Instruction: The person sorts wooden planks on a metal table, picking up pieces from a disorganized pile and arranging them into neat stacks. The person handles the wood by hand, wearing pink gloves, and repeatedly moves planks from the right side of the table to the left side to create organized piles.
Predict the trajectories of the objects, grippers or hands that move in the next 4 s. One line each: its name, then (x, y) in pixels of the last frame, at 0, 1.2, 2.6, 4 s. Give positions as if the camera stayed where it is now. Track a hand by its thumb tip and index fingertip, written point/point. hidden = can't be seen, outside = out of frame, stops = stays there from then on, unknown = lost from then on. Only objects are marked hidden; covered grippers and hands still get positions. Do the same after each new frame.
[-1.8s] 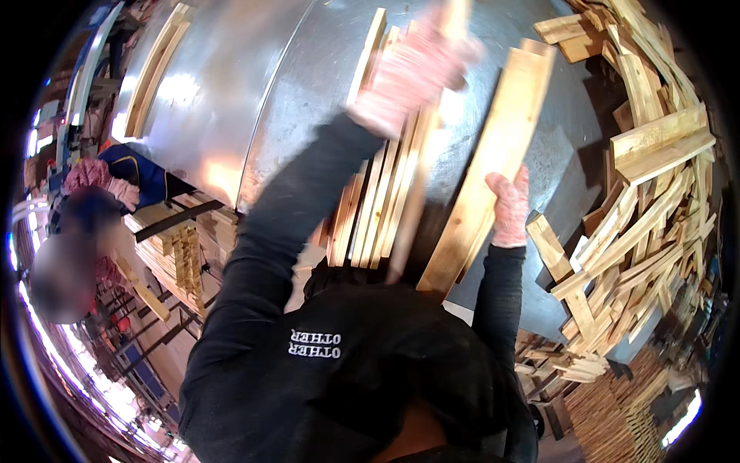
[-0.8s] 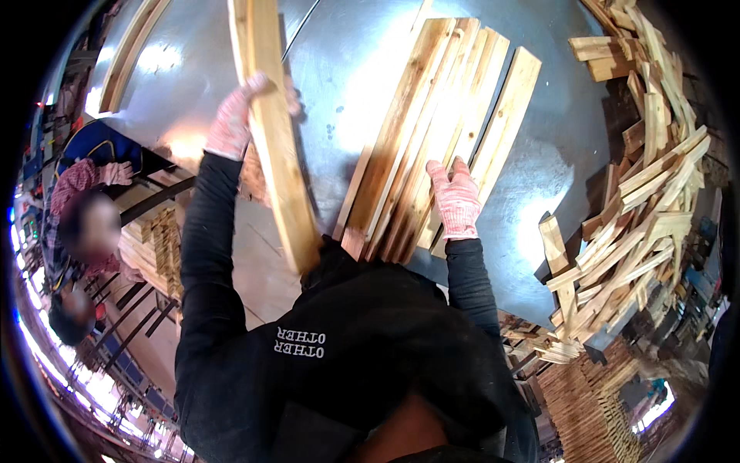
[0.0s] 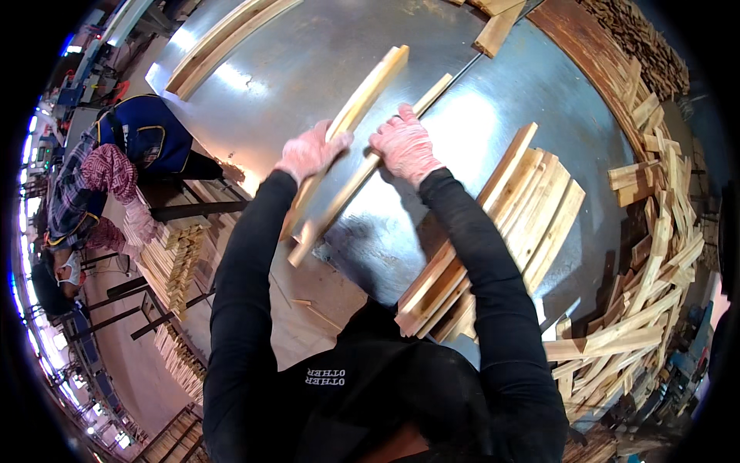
bundle of pale wooden planks: (509, 226) (506, 230) (541, 265) (541, 265)
thin pale wooden plank: (368, 168) (338, 148) stops
knotty wooden plank: (553, 237) (517, 231) hidden hidden
light wooden plank: hidden (590, 324) (481, 244) hidden
light wooden plank: hidden (561, 356) (561, 356) (510, 235)
left hand: (347, 144)/(329, 127) (453, 254)/(437, 197) (490, 295)/(494, 265) (459, 272)/(449, 217)
right hand: (385, 144)/(382, 140) (487, 257)/(479, 247) (491, 293)/(487, 270) (503, 268)/(503, 260)

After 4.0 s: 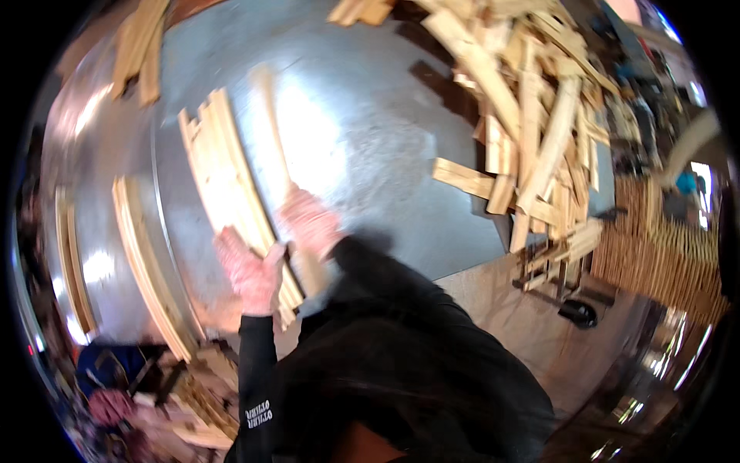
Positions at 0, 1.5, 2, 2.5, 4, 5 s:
pair of light wooden planks: hidden (462, 115) (320, 175) (267, 163) hidden hidden
wide pale wooden plank: hidden hidden hidden hidden (435, 92) (501, 42)
left hand: (282, 247)/(227, 229) (281, 194)/(254, 176) (348, 206)/(325, 206) (323, 253)/(286, 238) (446, 203)/(428, 187) (467, 126)/(438, 114)
right hand: (298, 209)/(298, 201) (487, 180)/(481, 153) (340, 185)/(340, 177) (297, 208)/(301, 191) (433, 143)/(432, 117) (491, 20)/(525, 26)

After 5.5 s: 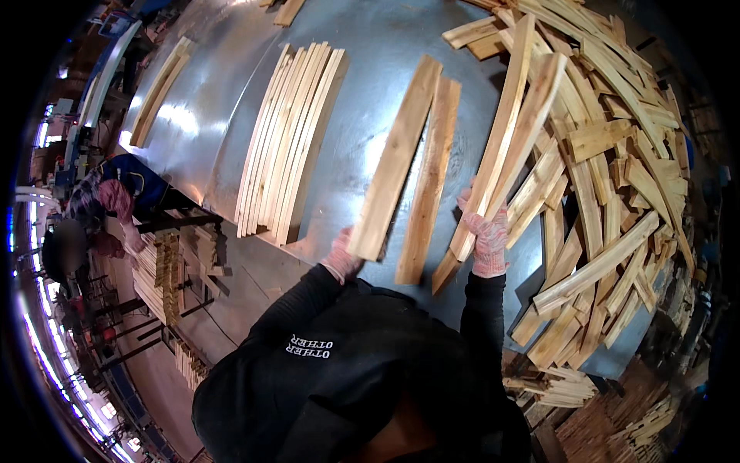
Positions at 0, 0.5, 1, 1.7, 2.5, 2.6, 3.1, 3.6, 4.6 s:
wide pale wooden plank: (395, 156) (410, 161) outside stops
pair of long wooden planks: (509, 150) (512, 177) (529, 163) (374, 183) (355, 154) (324, 146) hidden hidden hidden
long knotty wooden plank: hidden hidden hidden hidden hidden hidden hidden (476, 176) (430, 170)
small bunch of wooden planks: hidden hidden hidden hidden hidden hidden (588, 180) (499, 156) (485, 32)
left hand: (361, 216)/(384, 226) (374, 210)/(385, 201) (418, 52)/(421, 55) (363, 195)/(360, 151) (223, 150)/(211, 140) (248, 156)/(249, 149) (384, 165)/(386, 146) (475, 187)/(473, 177) (448, 209)/(441, 198)
right hand: (469, 213)/(488, 178) (469, 256)/(483, 216) (496, 254)/(479, 209) (368, 203)/(377, 184) (341, 178)/(346, 181) (315, 167)/(324, 170) (576, 202)/(588, 201) (560, 191)/(578, 165) (502, 43)/(476, 17)

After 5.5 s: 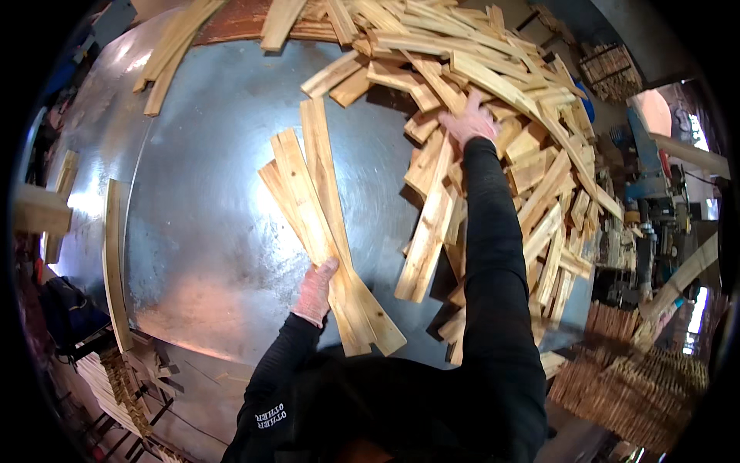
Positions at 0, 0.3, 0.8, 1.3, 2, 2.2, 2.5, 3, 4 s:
long knotty wooden plank: (330, 214) (322, 220) (289, 230) hidden hidden hidden hidden hidden hidden
small bunch of wooden planks: (318, 231) (308, 234) (274, 252) (254, 237) (229, 258) (201, 257) (182, 247) stops
smooth pale wooden plank: hidden hidden hidden hidden (216, 248) (193, 250) (173, 250) (111, 260) (105, 250)
left hand: (333, 260)/(336, 252) (325, 262)/(319, 249) (289, 255)/(283, 250) (261, 282)/(222, 261) (222, 290)/(224, 278) (194, 282)/(195, 268) (175, 283)/(170, 271) (129, 301)/(116, 299) (398, 292)/(399, 275)
right hand: (431, 117)/(465, 90) (385, 181)/(415, 152) (389, 312)/(406, 275) (267, 303)/(282, 271) (229, 277)/(253, 242) (199, 271)/(230, 231) (193, 286)/(223, 252) (229, 301)/(238, 273) (486, 193)/(518, 175)

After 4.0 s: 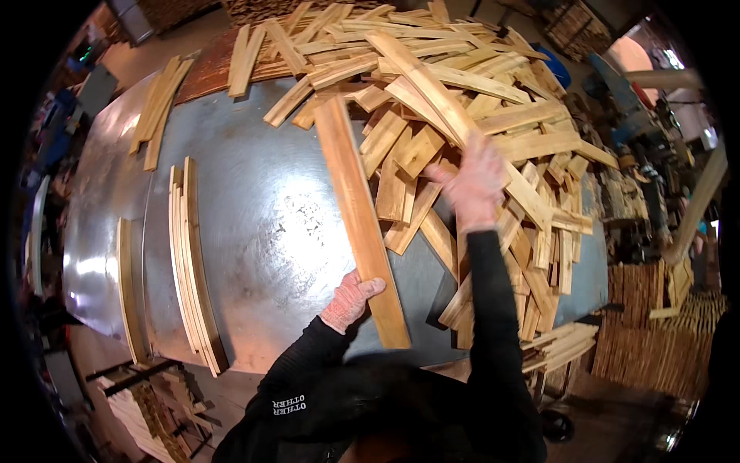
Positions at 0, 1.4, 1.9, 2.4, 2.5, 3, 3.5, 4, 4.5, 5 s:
reddish-brown wooden plank: (361, 220) (291, 276) (277, 252) (277, 252) (277, 252) (277, 252) (277, 252) (276, 242) (291, 263) (241, 274)
pair of tan wooden planks: (439, 104) (288, 258) (316, 242) (300, 229) (295, 227) (205, 186) hidden hidden hidden hidden
left hand: (379, 278)/(382, 265) (306, 300)/(303, 287) (288, 296)/(267, 288) (316, 294)/(329, 294) (314, 292)/(328, 287) (223, 248)/(229, 245) (209, 190)/(203, 185) (318, 322)/(284, 304) (283, 247)/(283, 242) (201, 272)/(178, 275)
right hand: (443, 168)/(469, 142) (316, 278)/(327, 263) (349, 289)/(327, 287) (323, 285)/(333, 254) (324, 286)/(334, 255) (345, 269)/(343, 257) (301, 282)/(314, 252) (312, 300)/(313, 288) (350, 326)/(349, 314) (288, 325)/(276, 319)

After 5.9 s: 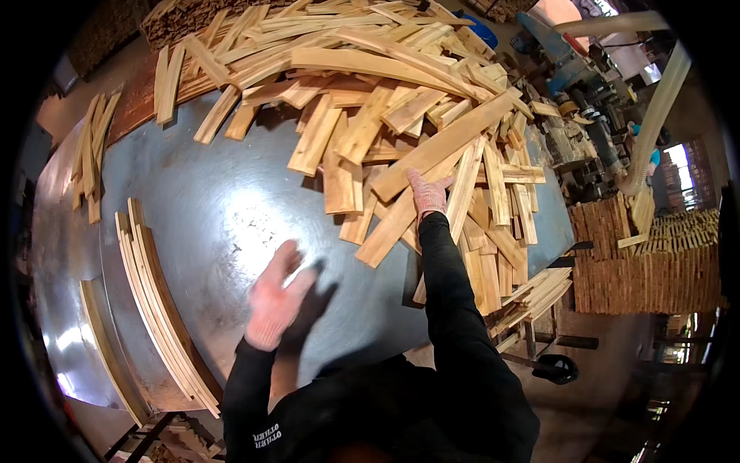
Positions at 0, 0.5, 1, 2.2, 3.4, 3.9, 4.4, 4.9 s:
smooth tan wooden plank: (449, 141) (455, 114) (302, 226) (250, 284) (195, 302) (213, 291) (238, 274) (154, 322)
bunch of tan wooden planks: hidden hidden (352, 64) (308, 225) (248, 268) stops
narrow tan wooden plank: hidden hidden hidden hidden (193, 267) (238, 266) (244, 275) (235, 261)
left hand: (309, 269)/(291, 241) (421, 191)/(405, 162) (335, 244)/(334, 224) (279, 325)/(260, 309) (199, 322)/(199, 304) (210, 299)/(228, 293) (227, 281)/(244, 273) (177, 354)/(172, 347)
right hand: (411, 177)/(449, 179) (422, 194)/(441, 173) (409, 77)/(420, 46) (307, 251)/(327, 206) (189, 287)/(195, 262) (248, 260)/(240, 274) (269, 332)/(278, 295) (284, 327)/(282, 298)

